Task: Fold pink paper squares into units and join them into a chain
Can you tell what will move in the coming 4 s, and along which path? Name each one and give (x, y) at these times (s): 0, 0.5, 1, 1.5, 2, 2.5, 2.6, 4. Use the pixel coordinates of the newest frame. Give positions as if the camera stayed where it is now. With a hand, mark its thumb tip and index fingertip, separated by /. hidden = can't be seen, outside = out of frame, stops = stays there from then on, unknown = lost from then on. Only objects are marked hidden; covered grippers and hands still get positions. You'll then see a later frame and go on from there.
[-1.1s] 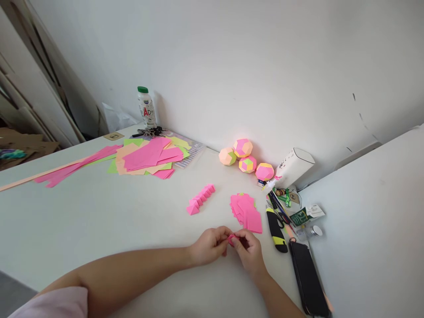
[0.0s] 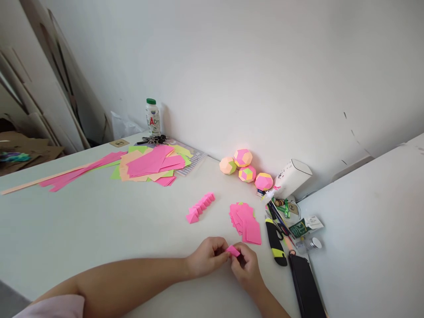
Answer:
left hand: (233, 254)/(224, 260) (232, 244)/(226, 255) (232, 243)/(229, 256) (230, 239)/(229, 249) (231, 246)/(236, 243) (229, 253)/(236, 247) (229, 251)/(235, 245) (230, 246)/(228, 251)
right hand: (232, 255)/(231, 259) (235, 253)/(236, 259) (236, 249)/(237, 249) (234, 253)/(236, 258) (233, 251)/(232, 253) (233, 248)/(237, 249) (234, 248)/(238, 245) (234, 249)/(234, 263)

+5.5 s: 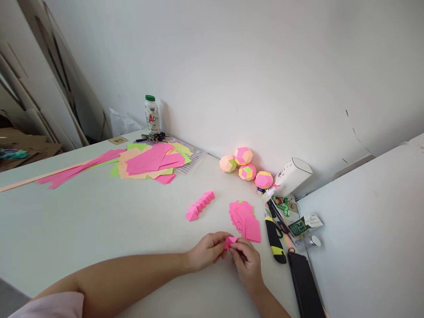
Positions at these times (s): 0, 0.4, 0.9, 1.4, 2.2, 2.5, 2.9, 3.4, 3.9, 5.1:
folded pink paper unit: (231, 242) (232, 244) (233, 244) (233, 248) (228, 248) (229, 247) (229, 245) (229, 246) (229, 245) (195, 224)
left hand: (229, 244)/(235, 245) (229, 251)/(238, 247) (227, 246)/(235, 244) (224, 253)/(235, 243) (229, 238)/(232, 240) (229, 235)/(232, 244) (227, 232)/(229, 240) (228, 234)/(228, 239) (226, 234)/(227, 236) (231, 284)/(238, 248)
right hand: (233, 249)/(229, 249) (233, 246)/(237, 247) (231, 248)/(233, 242) (230, 251)/(228, 250) (234, 252)/(226, 246) (234, 249)/(228, 246) (233, 246)/(231, 248) (234, 245)/(233, 249) (233, 245)/(232, 249) (204, 226)/(200, 229)

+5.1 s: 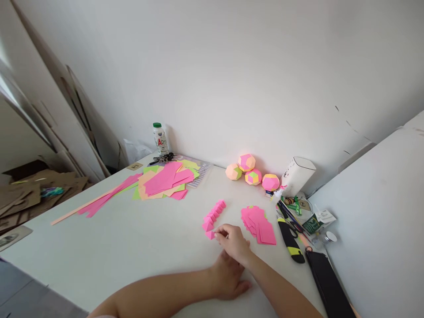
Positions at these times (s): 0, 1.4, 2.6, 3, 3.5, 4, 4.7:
pink paper square: (266, 233) (263, 235) (248, 247) (247, 251) (249, 252) (245, 255) (251, 249)
left hand: (252, 288)/(254, 253) (251, 288)/(255, 257) (246, 241)/(252, 245) (246, 242)/(245, 247) (238, 232)/(241, 236) (248, 246)/(246, 247) (251, 252)/(251, 249)
right hand: (219, 235)/(216, 238) (265, 244)/(264, 233) (250, 263)/(243, 259) (253, 250)/(253, 256) (258, 252)/(256, 252) (250, 262)/(245, 261) (250, 254)/(252, 263)

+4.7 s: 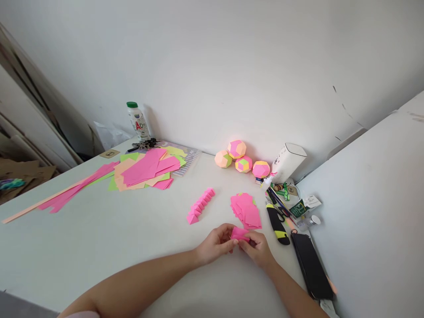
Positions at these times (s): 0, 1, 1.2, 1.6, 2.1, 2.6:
left hand: (239, 238)/(239, 235) (239, 239)/(237, 241) (238, 239)/(237, 242) (238, 240)/(237, 243) (236, 233)/(234, 241) (235, 233)/(234, 241)

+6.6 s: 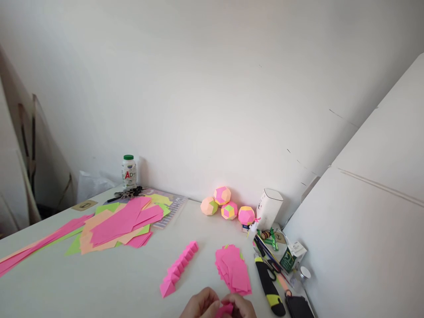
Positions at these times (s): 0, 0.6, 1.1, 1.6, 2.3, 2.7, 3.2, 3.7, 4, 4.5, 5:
pink paper square: hidden hidden (221, 315) (220, 313) (218, 313) (219, 312) (216, 303) (219, 299) stops

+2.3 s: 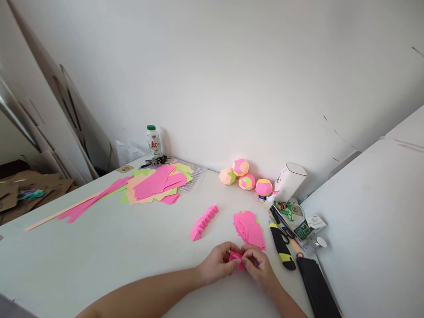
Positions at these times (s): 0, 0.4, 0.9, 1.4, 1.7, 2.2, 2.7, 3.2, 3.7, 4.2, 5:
pink paper square: (237, 260) (238, 259) (236, 253) (238, 251) (240, 251) (241, 252) (241, 252) (241, 253) (240, 254) (240, 260) (238, 259)
left hand: (241, 260)/(241, 256) (240, 252)/(233, 262) (238, 245)/(233, 256) (237, 244)/(234, 259) (240, 257)/(239, 262) (239, 260)/(236, 264) (239, 255)/(238, 259) (240, 256)/(239, 260) (241, 258)/(236, 266) (237, 268)/(237, 269) (239, 265)/(236, 268)
right hand: (243, 257)/(243, 263) (249, 253)/(248, 249) (238, 267)/(236, 260) (240, 261)/(238, 260) (241, 259)/(240, 265) (242, 259)/(242, 265) (243, 256)/(246, 245) (242, 255)/(241, 262) (243, 256)/(243, 264) (241, 266)/(240, 267) (242, 264)/(242, 268)

